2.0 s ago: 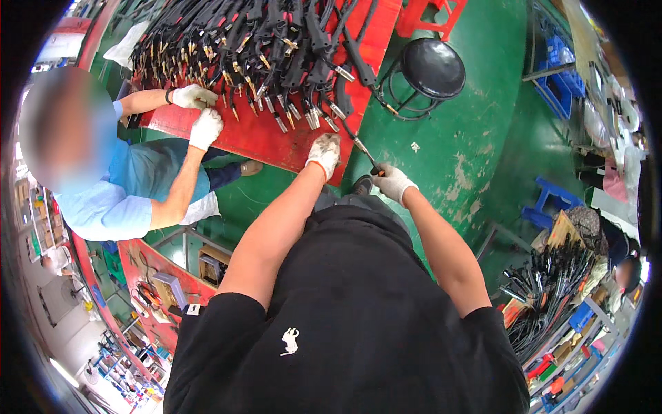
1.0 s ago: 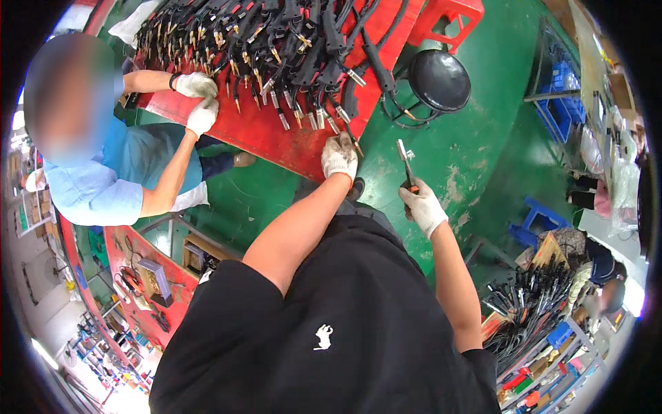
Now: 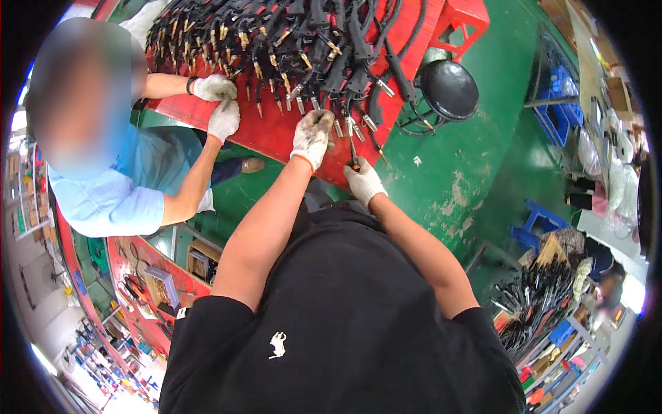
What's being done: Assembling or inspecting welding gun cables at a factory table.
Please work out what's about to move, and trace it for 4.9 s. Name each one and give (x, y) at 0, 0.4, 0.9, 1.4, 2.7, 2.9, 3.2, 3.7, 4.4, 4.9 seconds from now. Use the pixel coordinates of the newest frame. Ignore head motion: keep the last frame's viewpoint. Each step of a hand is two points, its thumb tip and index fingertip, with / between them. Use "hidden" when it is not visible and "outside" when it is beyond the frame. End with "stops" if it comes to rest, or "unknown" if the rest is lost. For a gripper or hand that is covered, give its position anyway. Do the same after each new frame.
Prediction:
orange-handled pliers: (354, 157) (353, 153) (343, 167) (352, 177) (362, 141) (363, 141) (363, 139) (360, 136) (364, 137) (365, 149)
silver welding nozzle: (350, 126) (350, 126) (329, 140) (338, 149) hidden hidden hidden hidden hidden hidden
left hand: (332, 114)/(333, 115) (352, 103)/(338, 109) (338, 96)/(329, 103) (343, 131)/(343, 137) (313, 141)/(314, 144) (313, 141)/(312, 141) (313, 139)/(311, 137) (319, 134)/(319, 132) (344, 101)/(337, 107) (334, 99)/(327, 107)
right hand: (348, 168)/(351, 167) (346, 162)/(350, 161) (349, 177)/(351, 181) (350, 191)/(353, 187) (359, 155)/(363, 151) (359, 154)/(363, 152) (361, 154)/(365, 153) (356, 150)/(360, 146) (359, 148)/(361, 144) (361, 161)/(364, 168)

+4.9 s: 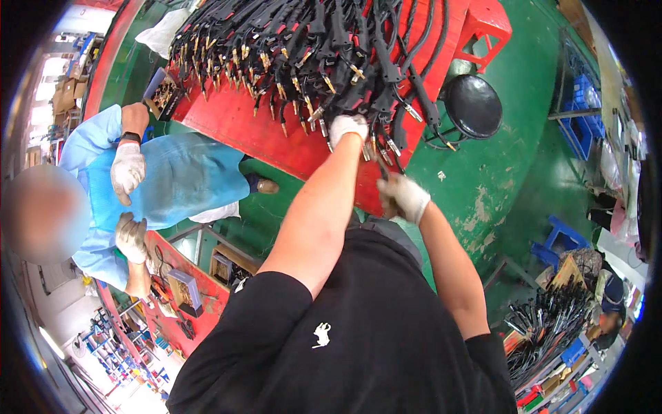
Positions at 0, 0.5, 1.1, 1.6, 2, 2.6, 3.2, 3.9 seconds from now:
orange-handled pliers: (384, 172) (397, 197) (411, 178) (407, 172) (403, 163) (401, 163) (380, 153) (374, 151)
silver welding nozzle: (372, 150) (387, 171) hidden hidden hidden hidden hidden hidden
handful of metal nozzles: hidden hidden (326, 198) (288, 259) (283, 215) (362, 165) hidden hidden
left hand: (354, 117)/(347, 125) (362, 143)/(361, 151) (316, 179)/(327, 186) (281, 252)/(287, 252) (279, 199)/(282, 198) (369, 151)/(370, 147) (359, 118)/(351, 121) (351, 116)/(348, 116)
right hand: (380, 184)/(383, 191) (391, 211)/(394, 209) (410, 187)/(410, 183) (400, 180)/(401, 177) (401, 179)/(404, 176) (397, 176)/(398, 173) (387, 176)/(385, 171) (374, 174)/(371, 171)

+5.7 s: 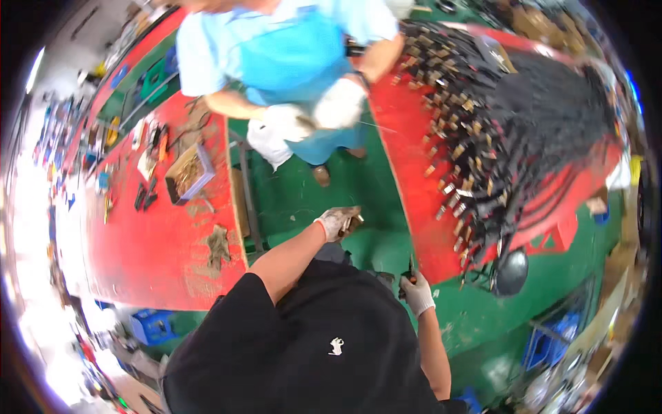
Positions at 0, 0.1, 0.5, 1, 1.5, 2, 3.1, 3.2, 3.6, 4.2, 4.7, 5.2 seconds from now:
orange-handled pliers: (411, 272) (406, 264) (378, 218) (389, 259) (420, 260) (430, 239) (425, 225) (424, 226) (432, 217) (436, 259) (418, 221) (424, 202)
silver welding nozzle: (442, 210) (442, 210) (442, 210) (442, 210) (442, 210) (442, 210) (440, 205) (440, 208) (446, 201) (455, 240) hidden hidden
handful of metal nozzles: (352, 221) (325, 224) (269, 185) hidden hidden hidden hidden hidden hidden hidden hidden hidden
handful of metal nozzles: hidden hidden hidden hidden hidden hidden hidden hidden hidden hidden (406, 190) (397, 179)
left hand: (366, 212)/(366, 221) (330, 205)/(334, 214) (261, 175)/(265, 177) (275, 153)/(283, 155) (370, 214)/(366, 216) (402, 204)/(398, 207) (445, 203)/(443, 204) (446, 199)/(444, 203) (447, 186)/(444, 194) (423, 198)/(418, 198) (414, 177)/(413, 180) (407, 167)/(405, 171)
right hand: (404, 278)/(407, 276) (397, 270)/(401, 269) (370, 227)/(373, 228) (376, 256)/(381, 258) (407, 263)/(408, 262) (421, 247)/(425, 244) (416, 235)/(416, 235) (415, 232)/(415, 232) (421, 224)/(420, 225) (425, 263)/(426, 263) (410, 223)/(410, 225) (417, 199)/(415, 201)

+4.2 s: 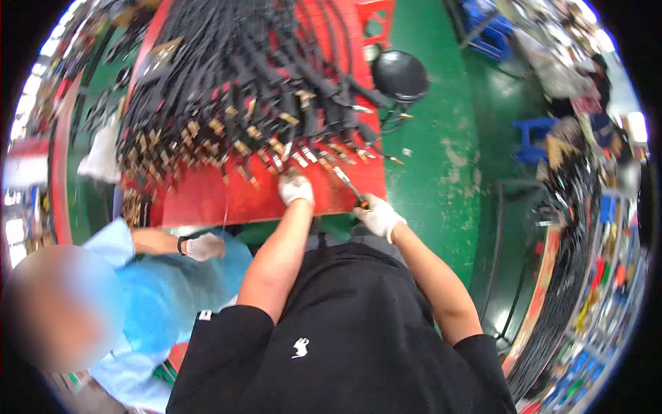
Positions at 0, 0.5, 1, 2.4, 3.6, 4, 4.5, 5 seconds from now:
orange-handled pliers: (358, 196) (314, 203) (299, 185) (297, 182) (291, 181) (301, 175) (296, 167) (287, 171)
handful of metal nozzles: hidden (282, 205) (270, 213) hidden (249, 184) (288, 130) hidden hidden
left hand: (298, 177)/(298, 181) (270, 195)/(274, 194) (260, 200)/(264, 200) (270, 148)/(280, 158) (238, 163)/(251, 173) (299, 127)/(291, 132) (303, 130)/(301, 132) (293, 132)/(286, 132)
right hand: (357, 212)/(360, 206) (314, 215)/(318, 210) (294, 194)/(297, 194) (294, 195)/(301, 192) (283, 187)/(284, 186) (290, 180)/(292, 179) (285, 172)/(285, 176) (280, 176)/(279, 173)

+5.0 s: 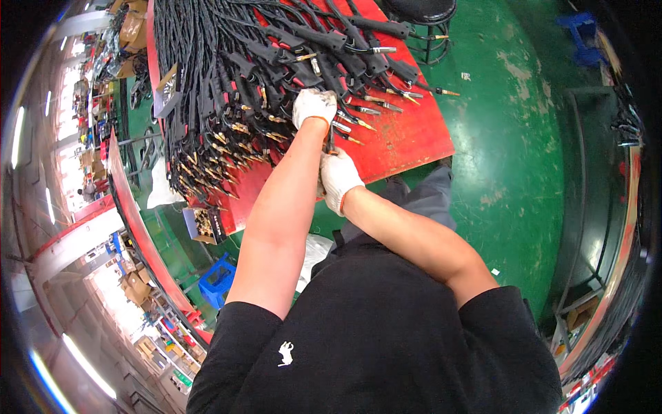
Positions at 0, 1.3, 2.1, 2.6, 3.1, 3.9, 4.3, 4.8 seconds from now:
orange-handled pliers: (330, 144) (357, 148) (379, 153) (400, 161) (368, 162) (345, 166) (336, 154) (339, 147)
handful of metal nozzles: hidden (315, 121) (310, 103) (322, 219) (290, 265) hidden hidden hidden
left hand: (331, 96)/(325, 97) (316, 104)/(322, 112) (304, 91)/(317, 97) (316, 209)/(325, 211) (288, 257)/(292, 258) (342, 110)/(341, 101) (351, 116)/(345, 98) (352, 115)/(347, 97)
right hand: (324, 152)/(323, 149) (354, 157)/(355, 163) (374, 165)/(377, 164) (394, 161)/(395, 161) (366, 171)/(369, 173) (333, 175)/(336, 175) (324, 164)/(327, 163) (327, 156)/(332, 154)

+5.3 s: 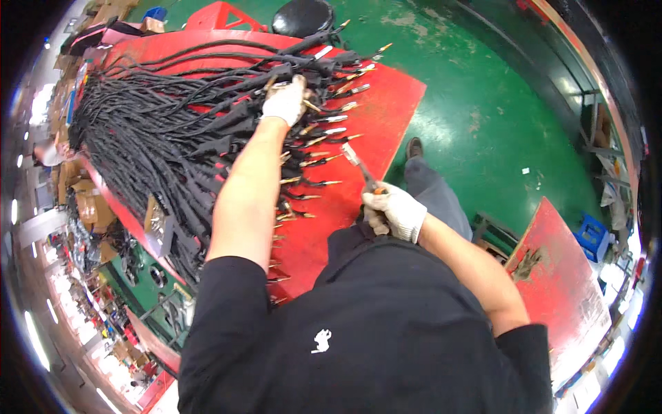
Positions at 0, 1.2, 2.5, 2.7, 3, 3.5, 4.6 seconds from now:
orange-handled pliers: (370, 182) (371, 139) (348, 139) (348, 140) (337, 145) (334, 149) (395, 125)
silver welding nozzle: hidden hidden (327, 142) (327, 141) (317, 148) (314, 149) (362, 119)
left hand: (306, 92)/(302, 88) (323, 174)/(320, 172) (294, 122)/(292, 138) (296, 129)/(294, 139) (291, 134)/(290, 147) (282, 146)/(289, 154) (320, 132)/(326, 139)
right hand: (365, 194)/(371, 199) (384, 142)/(382, 140) (361, 142)/(358, 137) (359, 142)/(359, 137) (352, 149)/(353, 144) (347, 158)/(347, 156) (404, 138)/(402, 133)

